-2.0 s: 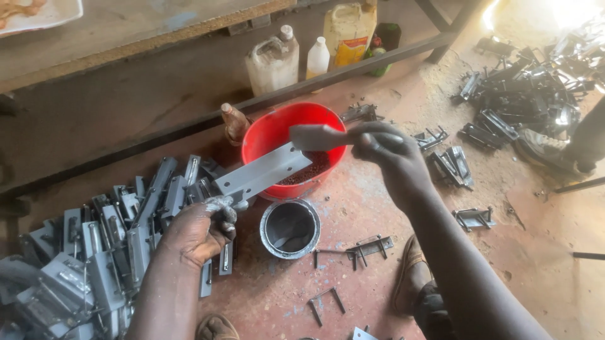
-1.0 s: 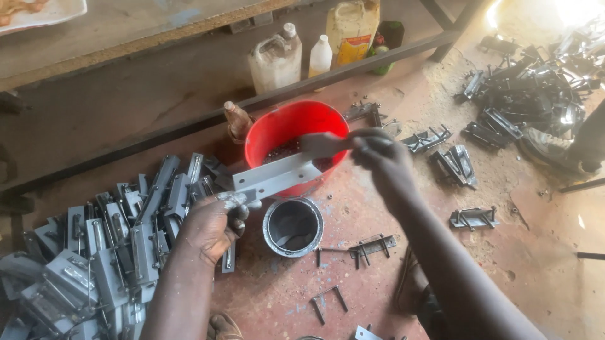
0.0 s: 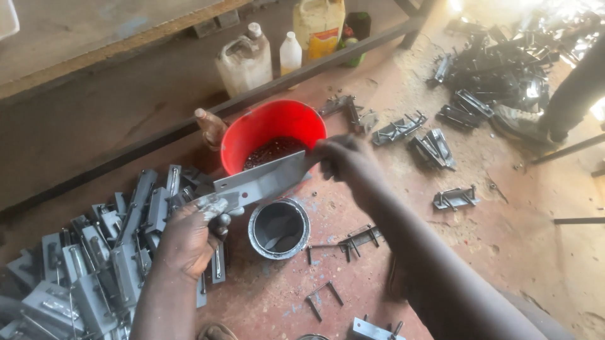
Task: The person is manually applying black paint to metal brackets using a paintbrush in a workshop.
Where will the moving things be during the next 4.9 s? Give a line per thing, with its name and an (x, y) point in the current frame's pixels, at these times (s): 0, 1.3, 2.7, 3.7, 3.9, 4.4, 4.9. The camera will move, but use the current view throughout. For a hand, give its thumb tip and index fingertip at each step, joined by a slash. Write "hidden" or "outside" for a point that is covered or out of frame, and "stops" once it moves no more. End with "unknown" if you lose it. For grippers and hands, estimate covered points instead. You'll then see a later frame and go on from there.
paintbrush coated in grey paint: (295, 170) (271, 219) (271, 190) (276, 171) (272, 177) (333, 211) (352, 290)
grey metal angle bracket: (260, 183) (291, 199) (258, 201) (249, 177) (251, 176) (244, 177) (262, 182)
left hand: (226, 204)/(228, 198) (269, 211)/(273, 210) (230, 215)/(236, 201) (216, 205)/(212, 208) (219, 204)/(211, 204) (207, 209)/(196, 195) (228, 203)/(232, 193)
right hand: (317, 148)/(315, 159) (274, 218)/(267, 210) (290, 163)/(285, 177) (302, 160)/(293, 157) (292, 167)/(287, 162) (326, 177)/(329, 186) (323, 294)/(319, 285)

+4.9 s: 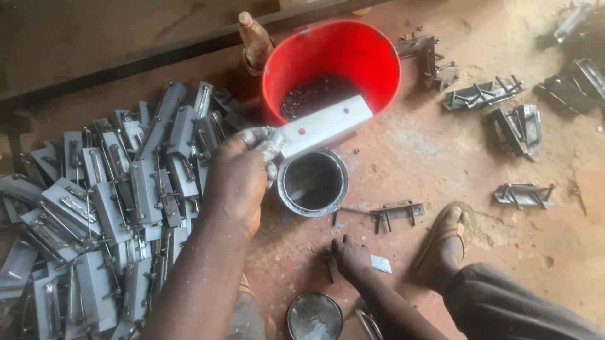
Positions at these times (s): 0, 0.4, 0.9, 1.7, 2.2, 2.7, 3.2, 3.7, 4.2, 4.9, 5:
paintbrush coated in grey paint: (373, 262) (403, 239) (489, 172) (447, 198) (412, 142) (439, 180) (441, 176) (409, 137) (398, 152) (384, 170) (376, 161)
grey metal angle bracket: (321, 128) (319, 133) (316, 134) (340, 151) (326, 149) (332, 147) (333, 147) (330, 149) (327, 151) (340, 204) (337, 181)
dark metal U-shaped bolt piece: (330, 263) (342, 235) (445, 132) (416, 200) (362, 224) (383, 200) (392, 192) (351, 216) (357, 218) (364, 265) (353, 244)
left hand: (273, 147)/(280, 134) (277, 149)/(286, 138) (275, 142)/(278, 127) (297, 148)/(299, 136) (286, 138)/(290, 130) (286, 138)/(289, 129) (285, 136)/(288, 130) (283, 136)/(287, 130) (302, 144)/(303, 136) (340, 171)/(354, 165) (329, 152)/(336, 137)
right hand: (341, 258)/(338, 248) (356, 243)/(356, 236) (454, 116)/(449, 116) (408, 127)/(403, 130) (381, 143)/(381, 142) (398, 122)/(399, 128) (411, 113)/(406, 122) (379, 133)/(380, 134) (356, 151)/(368, 145) (366, 174)/(365, 175) (368, 168)/(366, 174)

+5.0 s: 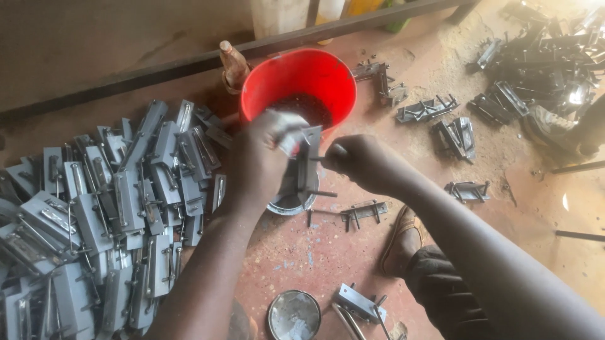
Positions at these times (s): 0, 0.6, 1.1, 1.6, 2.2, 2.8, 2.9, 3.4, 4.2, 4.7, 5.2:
paintbrush coated in grey paint: (338, 151) (341, 204) (372, 206) (299, 180) (301, 168) (339, 115) (334, 131) (344, 124) hidden hidden (408, 193)
grey metal angle bracket: (308, 165) (313, 141) (300, 157) (269, 219) (270, 209) (264, 116) (258, 111) (251, 113) (263, 151) (266, 131) (280, 123)
dark metal U-shaped bolt piece: (314, 177) hidden hidden hidden hidden (268, 111) (269, 105) (264, 105) hidden hidden hidden
dark metal U-shaped bolt piece: (327, 214) (327, 214) (327, 214) (327, 214) (327, 214) (327, 214) (327, 214) (327, 214) (327, 214) (331, 199) (365, 153)
left hand: (300, 139)/(305, 127) (313, 140)/(308, 170) (309, 173)/(289, 188) (267, 205)/(244, 217) (270, 188)/(246, 210) (275, 154)/(231, 101) (276, 152)/(229, 98) (273, 146)/(215, 89) (261, 163)/(242, 155) (267, 132)/(255, 143) (272, 123)/(278, 149)
right hand: (332, 157)/(332, 163) (320, 159)/(319, 160) (328, 160)/(322, 175) (315, 167)/(309, 165) (313, 158)/(312, 157) (367, 107)/(375, 122) (363, 118)/(375, 127) (371, 113)/(382, 119) (342, 210)/(343, 211) (333, 211)/(338, 207) (372, 150)/(372, 157)

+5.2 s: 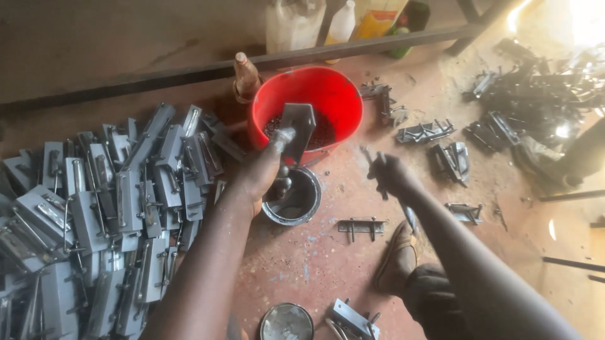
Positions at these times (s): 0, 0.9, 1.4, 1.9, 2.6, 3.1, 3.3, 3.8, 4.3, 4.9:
paintbrush coated in grey paint: (406, 210) (390, 207) (373, 211) (370, 221) (356, 157) (410, 198) (403, 202) (310, 239) (248, 263) (332, 258)
grey metal angle bracket: (296, 134) (313, 153) (314, 155) (319, 161) (316, 156) (322, 190) (321, 196) (272, 237) (230, 212) (248, 184)
dark metal U-shaped bolt piece: (372, 168) (429, 119) (385, 123) (371, 139) (364, 136) (350, 183) (306, 190) (234, 201) (192, 208) hidden
left hand: (290, 133)/(291, 159) (298, 132)/(318, 166) (303, 130)/(325, 163) (306, 131)/(323, 173) (296, 139)/(320, 177) (314, 199)/(315, 177) (316, 212)/(317, 189) (328, 195)/(319, 173) (351, 203)/(345, 173) (337, 183)/(323, 171)
right hand: (374, 167)/(373, 174) (369, 143)/(358, 149) (346, 155)/(336, 159) (338, 164)/(335, 162) (321, 173)/(327, 153) (348, 202)/(346, 195) (337, 208)/(337, 196) (293, 229)/(300, 219) (225, 219)/(244, 214) (303, 249)/(307, 245)

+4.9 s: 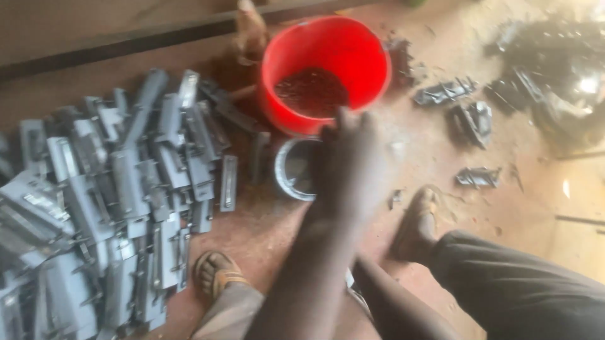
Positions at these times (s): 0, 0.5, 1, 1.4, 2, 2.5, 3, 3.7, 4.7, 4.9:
paintbrush coated in grey paint: (357, 226) (412, 218) (405, 213) (478, 174) (430, 189) (420, 193) (407, 188) (438, 210) (434, 159) (431, 156)
metal angle bracket with holes: (392, 199) (381, 192) (393, 173) (459, 119) (460, 129) (472, 131) (460, 126) (398, 136) (469, 109) (456, 107)
dark metal U-shaped bolt piece: hidden hidden (372, 177) (413, 114) (373, 118) (375, 122) (365, 117) (365, 169) (361, 142) (361, 142)
left hand: (390, 147)/(371, 133) (362, 166)/(346, 155) (362, 152)/(346, 140) (368, 142)/(363, 146) (408, 116)/(383, 127) (410, 119)/(385, 123) (382, 121)/(376, 117) (337, 130)/(327, 120) (383, 113)/(382, 110) (367, 116)/(365, 111)
right hand: (323, 219)/(326, 214) (383, 193)/(377, 185) (383, 167)/(386, 180) (441, 119)/(442, 130) (391, 126)/(394, 119) (396, 127)/(391, 126) (396, 117)/(389, 118) (385, 161)/(382, 166) (443, 82)/(429, 100) (437, 86)/(424, 100)

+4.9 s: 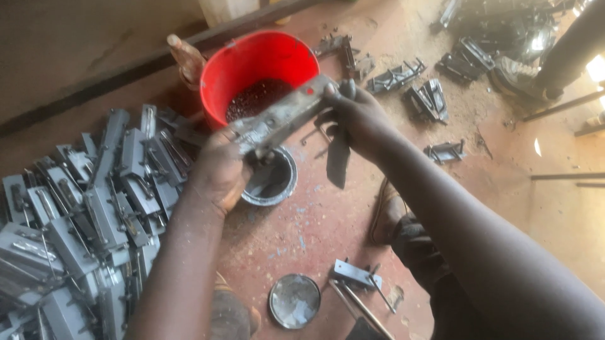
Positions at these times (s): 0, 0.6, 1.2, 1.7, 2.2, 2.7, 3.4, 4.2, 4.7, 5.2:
paintbrush coated in grey paint: (338, 151) (280, 162) (255, 179) (275, 154) (278, 133) (269, 120) (289, 87) (258, 116) (282, 90) (263, 120)
metal angle bracket with holes: (286, 117) (209, 97) (202, 126) (187, 121) (198, 138) (225, 137) (222, 132) (233, 128) (230, 128) (236, 124)
left hand: (266, 128)/(269, 122) (172, 137)/(179, 117) (165, 132)/(171, 123) (146, 131)/(157, 123) (159, 151)/(158, 142) (190, 144)/(194, 132) (175, 140)/(181, 140) (186, 136)/(194, 138) (189, 140)/(193, 142) (188, 139)/(197, 143)
right hand: (324, 89)/(323, 102) (288, 155)/(285, 155) (252, 178)/(254, 174) (290, 142)/(291, 141) (313, 103)/(298, 120) (306, 89)/(297, 101) (332, 60)/(318, 73) (294, 90)/(277, 95) (329, 64)/(313, 71) (314, 78)/(297, 90)

